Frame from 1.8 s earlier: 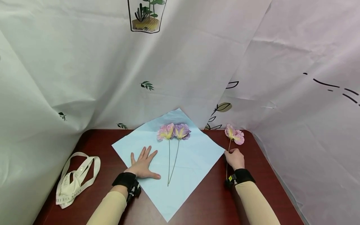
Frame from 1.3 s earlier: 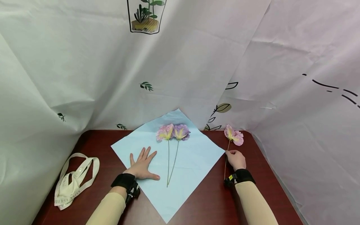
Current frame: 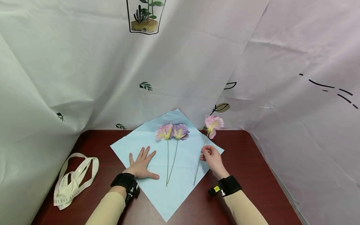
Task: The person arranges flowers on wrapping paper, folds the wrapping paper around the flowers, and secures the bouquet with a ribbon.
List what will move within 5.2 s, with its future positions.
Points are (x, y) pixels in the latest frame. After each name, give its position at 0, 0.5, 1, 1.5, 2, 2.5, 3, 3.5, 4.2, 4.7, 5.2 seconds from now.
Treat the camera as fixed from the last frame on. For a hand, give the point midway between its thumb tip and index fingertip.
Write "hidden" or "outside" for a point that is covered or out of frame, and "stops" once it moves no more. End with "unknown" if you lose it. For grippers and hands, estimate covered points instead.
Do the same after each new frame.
pink and yellow artificial flower: (212, 128) (185, 130) (176, 127) (175, 127) (174, 129) (172, 136) stops
left hand: (157, 165) (157, 166) (157, 166) (157, 165) (157, 165) (157, 165) (156, 165) (158, 179) (156, 192) stops
right hand: (204, 150) (178, 152) (172, 148) (171, 149) (172, 150) (181, 184) (188, 193) (188, 192) (189, 193) (190, 195) (191, 194)

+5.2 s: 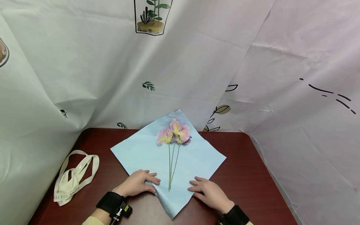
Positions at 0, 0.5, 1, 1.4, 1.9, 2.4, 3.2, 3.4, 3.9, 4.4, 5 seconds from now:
left hand: (159, 190) (156, 196) (149, 190) (149, 188) (148, 196) (147, 196) (149, 190) (150, 186) (150, 185) (149, 185) (153, 189)
right hand: (191, 194) (191, 192) (192, 193) (193, 195) (196, 203) (189, 205) (188, 202) (191, 199) (193, 197) (193, 192) (192, 190)

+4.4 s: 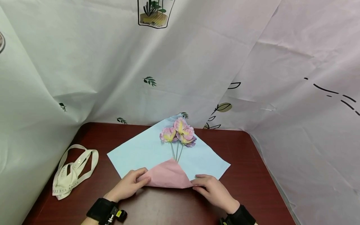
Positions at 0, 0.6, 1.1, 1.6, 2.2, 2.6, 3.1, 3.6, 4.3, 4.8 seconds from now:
left hand: (149, 182) (152, 185) (146, 183) (146, 175) (148, 171) (145, 167) (145, 164) (165, 186) (168, 190) (163, 182)
right hand: (193, 190) (192, 188) (195, 191) (199, 189) (197, 183) (200, 181) (201, 181) (202, 178) (177, 180) (186, 182)

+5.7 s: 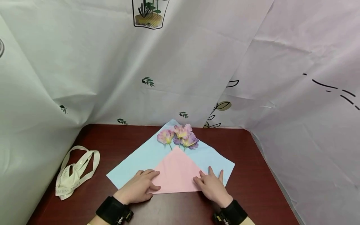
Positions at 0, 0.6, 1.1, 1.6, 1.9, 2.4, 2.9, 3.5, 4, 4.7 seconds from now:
blue and pink wrapping paper: (173, 164) (176, 166) (178, 165) (179, 165) (181, 163) (191, 164) stops
left hand: (156, 193) (156, 191) (151, 182) (144, 185) (154, 177) (172, 166) (163, 176) (178, 178) (175, 179) (176, 163)
right hand: (195, 183) (199, 185) (200, 181) (192, 184) (186, 183) (181, 181) (185, 180) (183, 186) (186, 183) (187, 186)

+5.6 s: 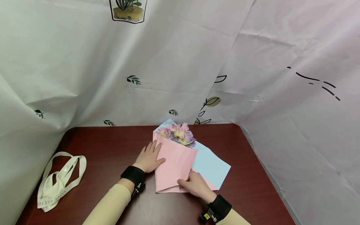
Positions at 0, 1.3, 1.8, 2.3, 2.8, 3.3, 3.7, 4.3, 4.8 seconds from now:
left hand: (162, 153) (168, 157) (172, 172) (172, 175) (173, 177) (174, 178) stops
right hand: (180, 184) (189, 178) (189, 175) (191, 176) (194, 177) (194, 176) (193, 175) (194, 171) (194, 170)

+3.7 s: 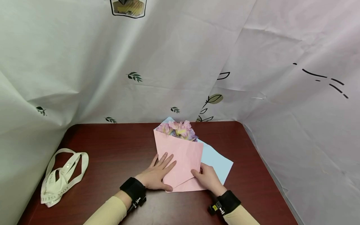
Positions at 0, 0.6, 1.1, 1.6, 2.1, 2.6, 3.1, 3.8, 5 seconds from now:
left hand: (176, 177) (174, 180) (175, 179) (177, 180) (173, 177) (175, 180) (175, 181) (177, 184) (181, 180)

